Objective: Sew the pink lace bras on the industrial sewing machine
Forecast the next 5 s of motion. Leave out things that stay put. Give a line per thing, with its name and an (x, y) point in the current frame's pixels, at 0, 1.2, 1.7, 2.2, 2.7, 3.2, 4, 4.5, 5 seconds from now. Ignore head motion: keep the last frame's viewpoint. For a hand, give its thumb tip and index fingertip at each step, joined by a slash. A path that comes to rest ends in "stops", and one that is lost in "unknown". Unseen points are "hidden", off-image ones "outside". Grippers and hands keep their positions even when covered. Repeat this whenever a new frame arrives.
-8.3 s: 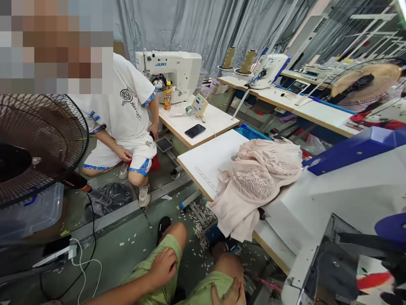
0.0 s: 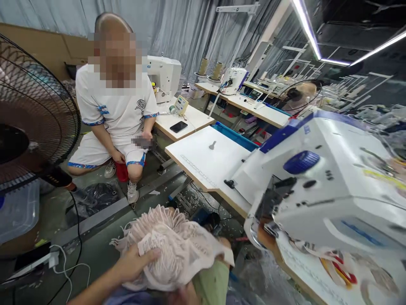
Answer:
stack of pink lace bras: (168, 246) (170, 229) (158, 228) (170, 214) stops
pink lace bra: hidden hidden hidden outside (244, 294) (236, 268) (266, 300) (266, 300) outside
pink bra strap: hidden outside outside outside outside outside outside (275, 301) outside
left hand: (157, 255)/(163, 251) (158, 220)/(156, 213) unknown
right hand: (184, 273)/(173, 258) (156, 240)/(166, 222) (156, 254)/(169, 223) unknown

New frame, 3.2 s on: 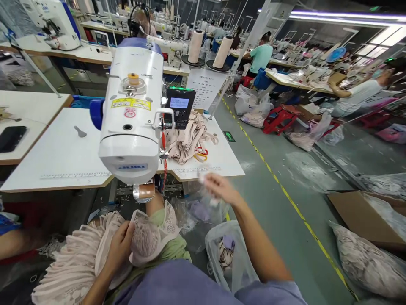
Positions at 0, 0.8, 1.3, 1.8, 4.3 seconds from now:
pink lace bra: (152, 236) (150, 261) (164, 244) (187, 243) (177, 237)
pink bra strap: (206, 182) (176, 219) (166, 239) (249, 290) (173, 230)
left hand: (136, 224)/(135, 230) (149, 249)/(156, 267) (167, 238)/(169, 254) (180, 248)/(174, 243) (167, 237)/(166, 236)
right hand: (205, 183)/(202, 184) (208, 197)/(200, 198) (167, 231)/(154, 229) (247, 280)/(244, 287) (184, 212)/(162, 232)

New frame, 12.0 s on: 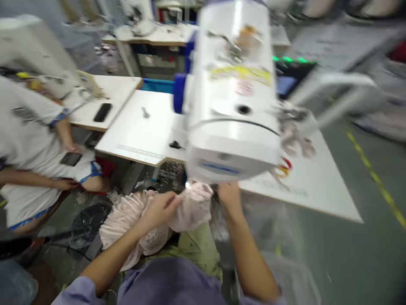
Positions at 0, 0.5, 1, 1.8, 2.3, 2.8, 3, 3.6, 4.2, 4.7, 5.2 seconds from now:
pink lace bra: (192, 208) (176, 269) (181, 242) (190, 244) (195, 238) (194, 249) (197, 245) (193, 254) (198, 236) stops
pink bra strap: hidden hidden (203, 239) (199, 242) hidden hidden hidden (192, 240) (209, 219) (206, 223) (209, 222)
left hand: (183, 202)/(180, 210) (180, 261)/(175, 266) (168, 218)/(175, 214) (186, 237)/(182, 243) (184, 242)/(187, 244) (185, 242)/(182, 247) (186, 237)/(185, 242) (188, 223)/(187, 230) (193, 227)/(194, 227) (193, 224)/(194, 222) (195, 220)/(191, 221)

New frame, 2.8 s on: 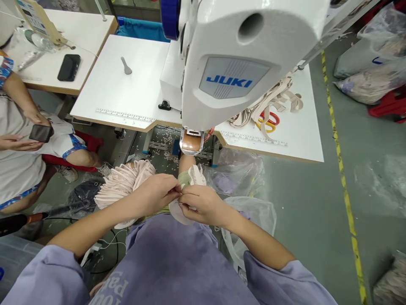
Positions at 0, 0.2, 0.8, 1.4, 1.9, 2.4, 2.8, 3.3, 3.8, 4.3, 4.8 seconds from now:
pink lace bra: (187, 195) (190, 192) (188, 195) (191, 183) (190, 182) (190, 183) (190, 170) (190, 161) (189, 163) (201, 158) (203, 156)
pink bra strap: hidden hidden (186, 185) (200, 167) (198, 171) (201, 171) (201, 149) (200, 141) (199, 146) hidden hidden
left hand: (178, 191)/(177, 195) (179, 187)/(178, 191) (181, 172)/(181, 178) (186, 176)/(187, 176) (185, 174)/(187, 173) (187, 170)/(183, 174) (186, 157)/(188, 154) (176, 154)/(188, 147) (176, 152)/(189, 147) (181, 150)/(189, 144) (180, 151)/(188, 144)
right hand: (183, 201)/(184, 209) (183, 196)/(183, 201) (186, 186)/(178, 186) (192, 167)/(189, 170) (193, 173)/(191, 179) (192, 173)/(189, 175) (196, 152)/(196, 157) (195, 145)/(196, 145) (198, 153)/(209, 139) (204, 141)/(207, 144) (202, 138)/(201, 139)

